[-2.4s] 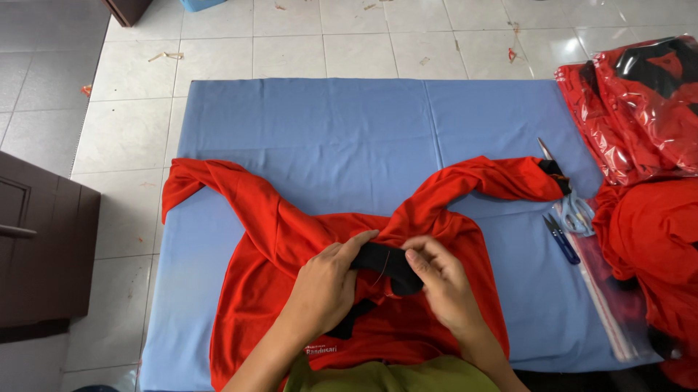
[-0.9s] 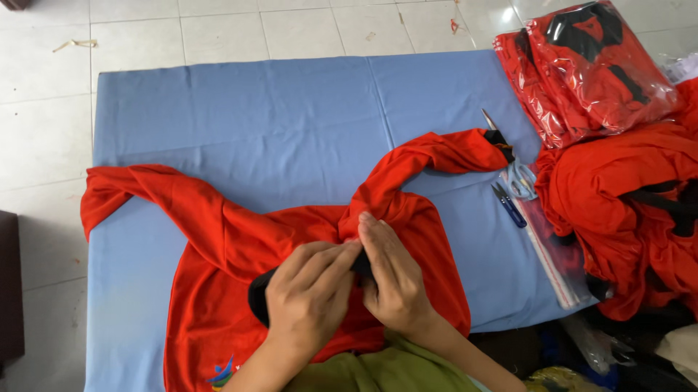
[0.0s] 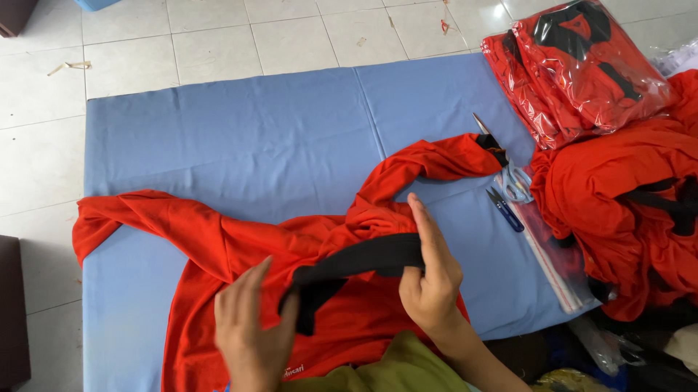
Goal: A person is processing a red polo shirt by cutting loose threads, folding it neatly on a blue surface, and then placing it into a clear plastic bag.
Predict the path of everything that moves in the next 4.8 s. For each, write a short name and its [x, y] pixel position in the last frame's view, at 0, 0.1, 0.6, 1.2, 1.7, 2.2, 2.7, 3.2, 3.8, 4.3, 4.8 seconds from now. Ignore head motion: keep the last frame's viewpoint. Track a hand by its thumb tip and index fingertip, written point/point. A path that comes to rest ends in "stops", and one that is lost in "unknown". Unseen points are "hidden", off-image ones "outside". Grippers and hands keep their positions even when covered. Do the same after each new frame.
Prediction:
red polo shirt with black collar: [327, 296] [326, 299] [310, 316] [303, 325] [296, 349] [293, 339] [303, 334] [299, 330] [311, 316] [303, 308] [305, 269]
left hand: [289, 288]/[281, 267] [277, 290]/[275, 285] [279, 298]/[283, 286] [282, 303]/[294, 290] [291, 313]/[297, 299] [279, 302]/[295, 302] [300, 309]/[273, 254] [254, 327]/[288, 314] [287, 297]/[304, 290] [194, 266]/[207, 234] [69, 77]/[88, 90]
right hand: [427, 248]/[416, 208] [413, 247]/[390, 213] [414, 234]/[381, 208] [396, 250]/[371, 215] [374, 217]/[352, 212] [396, 191]/[382, 179] [407, 193]/[392, 172] [371, 196]/[343, 184] [356, 236]/[360, 231] [396, 193]/[394, 177] [482, 77]/[492, 72]

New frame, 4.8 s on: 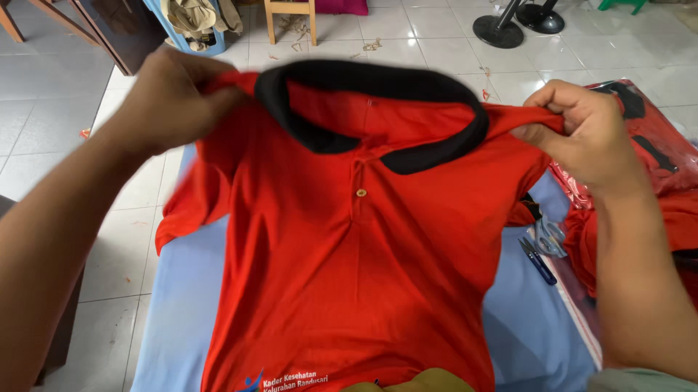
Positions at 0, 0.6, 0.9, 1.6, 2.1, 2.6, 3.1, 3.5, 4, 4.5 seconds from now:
red polo shirt with black collar: [358, 256] [348, 289] [345, 283] [345, 265] [342, 266] [344, 270] [348, 264] [347, 273] [350, 276] [346, 279]
left hand: [235, 100]/[241, 109] [286, 181]/[285, 156] [372, 314]/[375, 274] [369, 322]/[371, 278] [366, 320]/[371, 277] [340, 213]/[341, 190] [343, 214]/[350, 191] [294, 180]/[291, 177] [297, 216]/[298, 218] [307, 213]/[306, 212]
right hand: [511, 126]/[519, 124] [438, 189]/[438, 187] [440, 187]/[444, 188] [352, 190]/[356, 195] [351, 192]/[350, 173] [380, 204]/[377, 197] [376, 209]/[374, 209] [434, 193]/[434, 189] [441, 207]/[442, 197] [447, 203]/[447, 198]

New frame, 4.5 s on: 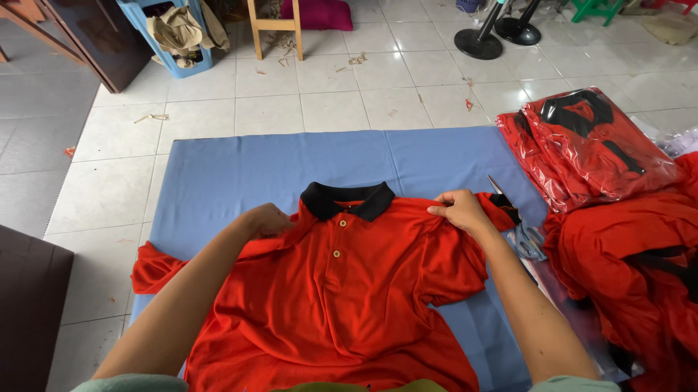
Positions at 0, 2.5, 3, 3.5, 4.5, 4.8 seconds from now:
red polo shirt with black collar: [333, 292] outside [318, 235] [316, 241] [319, 259] [323, 253]
right hand: [429, 213]/[430, 208] outside [194, 376]/[173, 365] [483, 260]/[508, 252] [491, 243]/[500, 252] [436, 143]/[442, 151]

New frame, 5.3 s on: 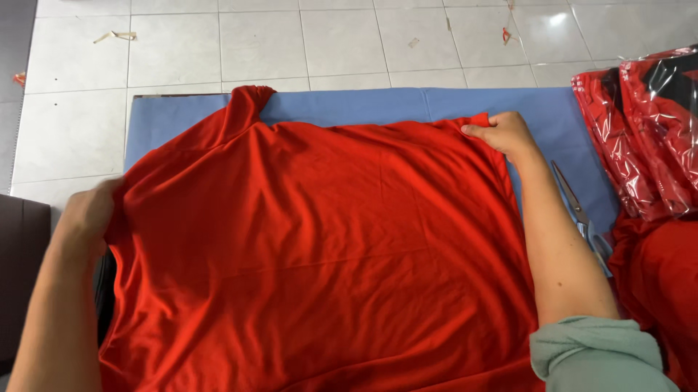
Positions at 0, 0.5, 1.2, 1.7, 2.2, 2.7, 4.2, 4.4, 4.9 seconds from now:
red polo shirt with black collar: [322, 256] [319, 244] [327, 237] [324, 233] [332, 248] [325, 263] [320, 247] [325, 247] [326, 266]
left hand: [125, 183]/[134, 197] [95, 141]/[101, 144] [137, 151]/[125, 163] [144, 322]/[133, 354] [91, 364]/[67, 367] outside [74, 380]/[97, 371] [54, 370]/[80, 367] [93, 366]/[76, 345]
right hand: [462, 129]/[491, 137] [492, 114]/[505, 108] [510, 114]/[510, 115] [530, 238]/[540, 247] [533, 310]/[559, 289] [565, 372]/[585, 367] [524, 255]/[538, 270] [522, 239]/[537, 236] [530, 243]/[556, 233]

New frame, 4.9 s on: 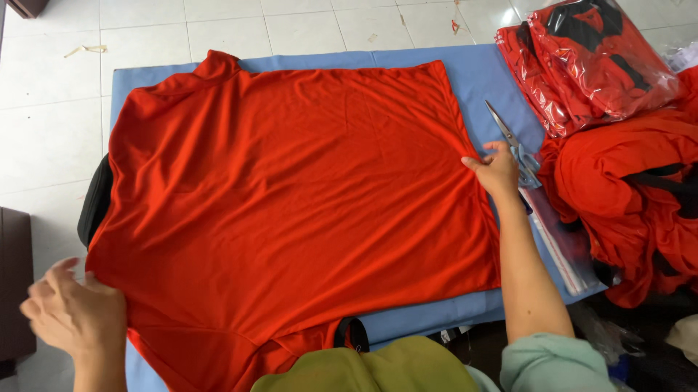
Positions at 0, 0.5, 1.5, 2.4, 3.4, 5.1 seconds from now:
left hand: [89, 282]/[72, 264] [138, 285]/[128, 249] [114, 277]/[99, 259] [174, 148]/[157, 128] [96, 314]/[92, 287] [62, 368]/[90, 375]
right hand: [465, 159]/[485, 148] [498, 214]/[513, 214] [482, 211]/[494, 198] [417, 87]/[436, 72] [474, 241]/[485, 207] [507, 251]/[503, 251]

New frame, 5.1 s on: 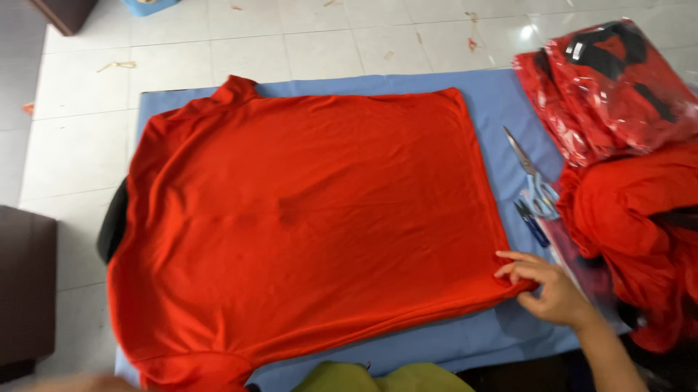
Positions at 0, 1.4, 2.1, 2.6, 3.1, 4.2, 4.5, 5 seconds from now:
red polo shirt with black collar: [305, 218] [299, 185] [303, 184] [300, 184] [298, 186] [300, 189] [313, 225] [304, 229]
left hand: outside [113, 234]/[107, 259] [114, 255]/[108, 252] [114, 254]/[103, 255] [114, 259]/[86, 260] [92, 245]/[55, 253] [124, 315]/[90, 319] [220, 299]/[181, 276]
right hand: [523, 289]/[519, 289] [487, 203]/[498, 217] [486, 207]/[499, 216] [489, 213]/[503, 223] [489, 217]/[502, 231] [511, 190]/[530, 202] [503, 229]/[526, 236] [482, 248]/[514, 227]

